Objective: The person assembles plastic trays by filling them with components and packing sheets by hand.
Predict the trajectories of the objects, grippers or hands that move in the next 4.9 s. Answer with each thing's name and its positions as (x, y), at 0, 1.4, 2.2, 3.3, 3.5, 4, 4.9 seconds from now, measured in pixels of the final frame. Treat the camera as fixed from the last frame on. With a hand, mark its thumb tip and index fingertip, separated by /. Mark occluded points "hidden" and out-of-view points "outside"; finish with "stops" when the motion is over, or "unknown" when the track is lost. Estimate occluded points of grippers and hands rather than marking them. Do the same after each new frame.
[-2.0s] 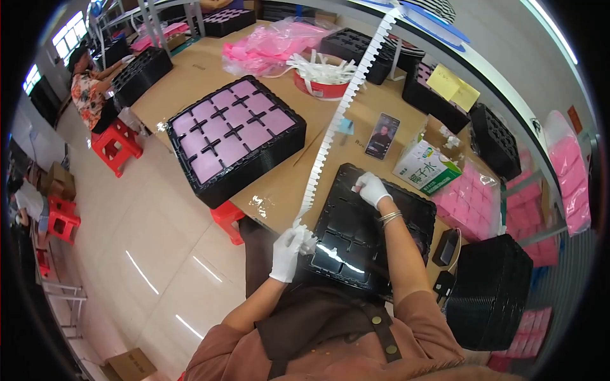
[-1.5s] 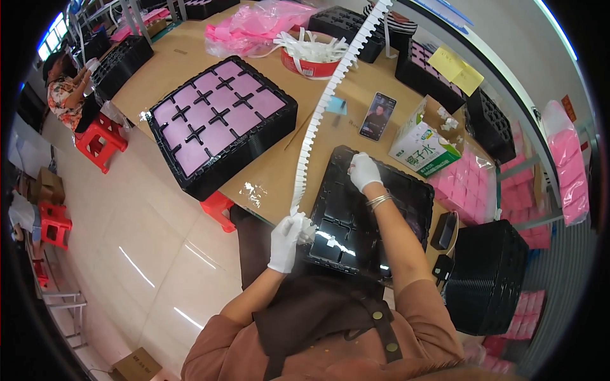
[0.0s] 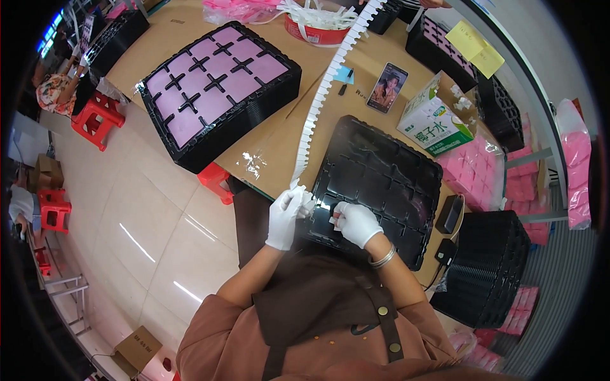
long white strip of adhesive tabs: (321, 95) (353, 58) (390, 85) stops
pink slotted foam sheet: hidden (479, 166) (494, 160) (383, 198) stops
left hand: (299, 192)/(306, 193) (257, 172)/(258, 175) (436, 189)/(440, 195) (333, 211)/(329, 176) (331, 208)/(325, 174) (352, 181)/(352, 155) (338, 241)/(346, 211)
right hand: (341, 219)/(340, 217) (477, 162)/(479, 162) (474, 196)/(476, 193) (417, 227)/(420, 232) (421, 226)/(423, 231) (436, 182)/(431, 180) (414, 225)/(410, 228)

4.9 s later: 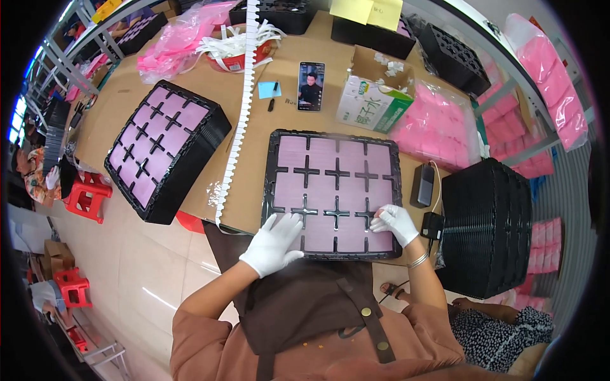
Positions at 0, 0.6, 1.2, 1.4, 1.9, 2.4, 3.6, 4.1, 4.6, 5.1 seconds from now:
long white strip of adhesive tabs: (245, 112) (245, 112) (245, 112) (245, 112) (245, 112) (225, 120) (226, 114) (230, 104) (230, 115) (236, 115)
black plastic tray: (335, 194) (335, 194) (268, 159) (161, 138) (168, 133) (160, 138) (157, 142) stops
pink slotted foam sheet: (335, 194) (336, 194) (267, 159) (161, 138) (168, 134) (160, 138) (157, 142) stops
small white adhesive tab: hidden hidden hidden hidden hidden hidden hidden (283, 161) (293, 154) (293, 154)
left hand: (301, 250)/(300, 220) (285, 246)/(281, 229) (201, 231)/(185, 218) (132, 206)/(123, 201) (140, 192)/(134, 193) (139, 194)/(132, 197) (190, 175)/(218, 166) (233, 186)/(237, 183) (240, 188)/(247, 186) (244, 189)/(249, 186)
right hand: (382, 211)/(379, 215) (397, 220)/(394, 221) (392, 182)/(385, 177) (297, 146)/(295, 135) (249, 117)/(246, 113) (254, 122)/(239, 114) (249, 209)/(249, 208) (289, 163)/(290, 161) (266, 194)/(267, 189) (286, 221)/(288, 217)

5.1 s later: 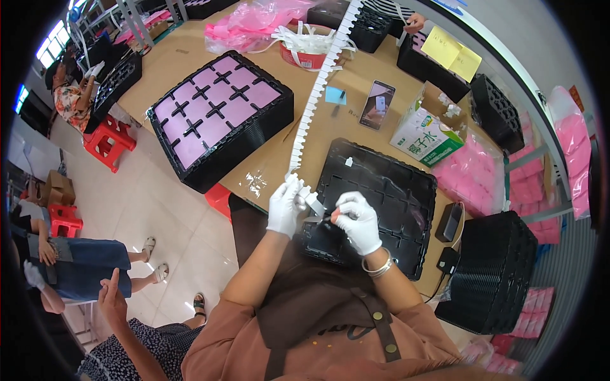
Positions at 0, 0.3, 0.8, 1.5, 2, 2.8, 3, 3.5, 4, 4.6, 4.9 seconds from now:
long white strip of adhesive tabs: (311, 110) (298, 109) (330, 103) (342, 101) (335, 105) (332, 102) (329, 102) (327, 99) (318, 89) stops
small white adhesive tab: (333, 218) (328, 233) stops
small white adhesive tab: hidden hidden (336, 214) (418, 190) stops
left hand: (298, 181)/(302, 180) (299, 186)/(303, 184) (315, 185)/(322, 187) (329, 188)/(333, 194) (332, 193)/(336, 197) (307, 186)/(312, 187) (307, 188)/(312, 188) (305, 186)/(311, 189) (301, 187)/(306, 189) stops
right hand: (332, 222)/(335, 218) (329, 233)/(333, 226) (338, 216)/(340, 214) (379, 195)/(381, 187) (346, 216)/(346, 216) (409, 255)/(410, 254) (409, 253)/(410, 254) (421, 231)/(421, 230) (420, 190)/(420, 190) stops

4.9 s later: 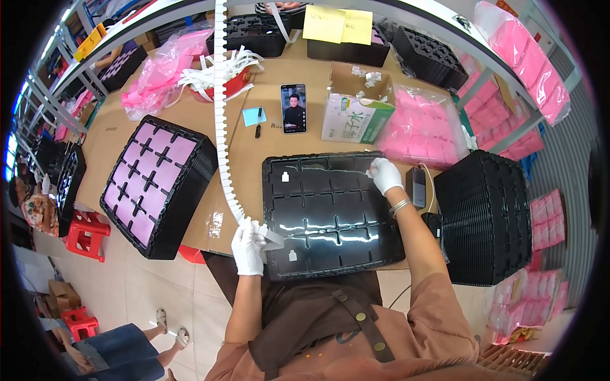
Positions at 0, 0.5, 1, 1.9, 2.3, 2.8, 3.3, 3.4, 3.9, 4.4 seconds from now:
long white strip of adhesive tabs: (220, 124) (223, 128) (223, 132) (225, 135) (222, 138) (223, 138) (224, 144) (225, 144) (223, 147) (221, 148)
small white adhesive tab: (285, 177) (285, 177) (285, 177) (285, 177) (285, 177) (285, 176) (290, 214) (296, 246) hidden hidden
left hand: (247, 222)/(253, 222) (245, 224)/(250, 222) (240, 225)/(246, 226) (245, 230)/(251, 231) (245, 230)/(251, 231) (245, 230)/(252, 229) (241, 230)/(247, 230) stops
right hand: (373, 169)/(372, 171) (373, 163)/(372, 164) (362, 104)/(359, 99) (291, 178)/(292, 175) (290, 177)/(292, 173) (289, 175)/(290, 175) (299, 208)/(298, 208) (301, 238)/(299, 237) (301, 254)/(299, 254) (298, 254)/(297, 251)

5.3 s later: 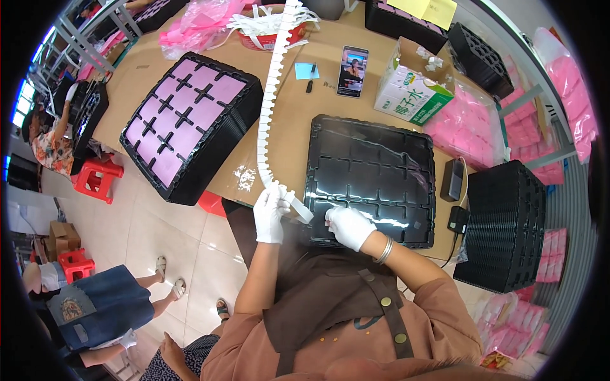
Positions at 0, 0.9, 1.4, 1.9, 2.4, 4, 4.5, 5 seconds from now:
long white strip of adhesive tabs: (268, 97) (283, 70) (289, 60) (311, 72) stops
pink slotted foam sheet: hidden (463, 121) (463, 119) (468, 118) (380, 183) (375, 184) stops
left hand: (275, 187)/(281, 184) (240, 184)/(232, 177) (280, 175)/(277, 166) (435, 141)/(436, 132) (328, 147)/(331, 151) (323, 158)/(316, 135) (350, 158)/(334, 131) (341, 207)/(342, 182)
right hand: (335, 224)/(334, 223) (472, 94)/(470, 93) (448, 130)/(446, 122) (476, 146)/(478, 140) (442, 159)/(437, 162) (435, 180)/(436, 176) (416, 142)/(414, 141) (418, 181)/(413, 183)

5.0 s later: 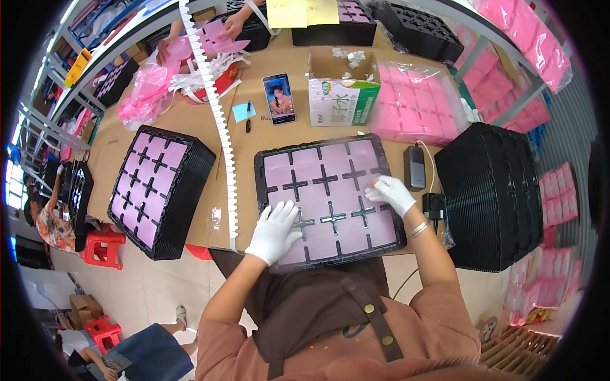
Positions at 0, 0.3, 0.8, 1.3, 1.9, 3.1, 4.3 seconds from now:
long white strip of adhesive tabs: (222, 129) (222, 129) (222, 129) (222, 129) (222, 129) (195, 135) (197, 139)
black plastic tray: (329, 200) (329, 200) (329, 200) (327, 195) (146, 186) (142, 193) (142, 193)
pink slotted foam sheet: (329, 200) (329, 200) (329, 200) (327, 196) (146, 186) (142, 193) (142, 193)
left hand: (299, 231)/(294, 208) (294, 235)/(285, 222) (292, 248)/(283, 220) (276, 254)/(256, 238) (137, 245)/(129, 244) (222, 208)/(228, 212) (219, 213)/(226, 214)
right hand: (372, 182)/(370, 186) (377, 218)/(374, 201) (387, 225)/(384, 197) (411, 195)/(409, 191) (320, 220)/(316, 216) (248, 225)/(248, 222) (288, 162)/(288, 160)

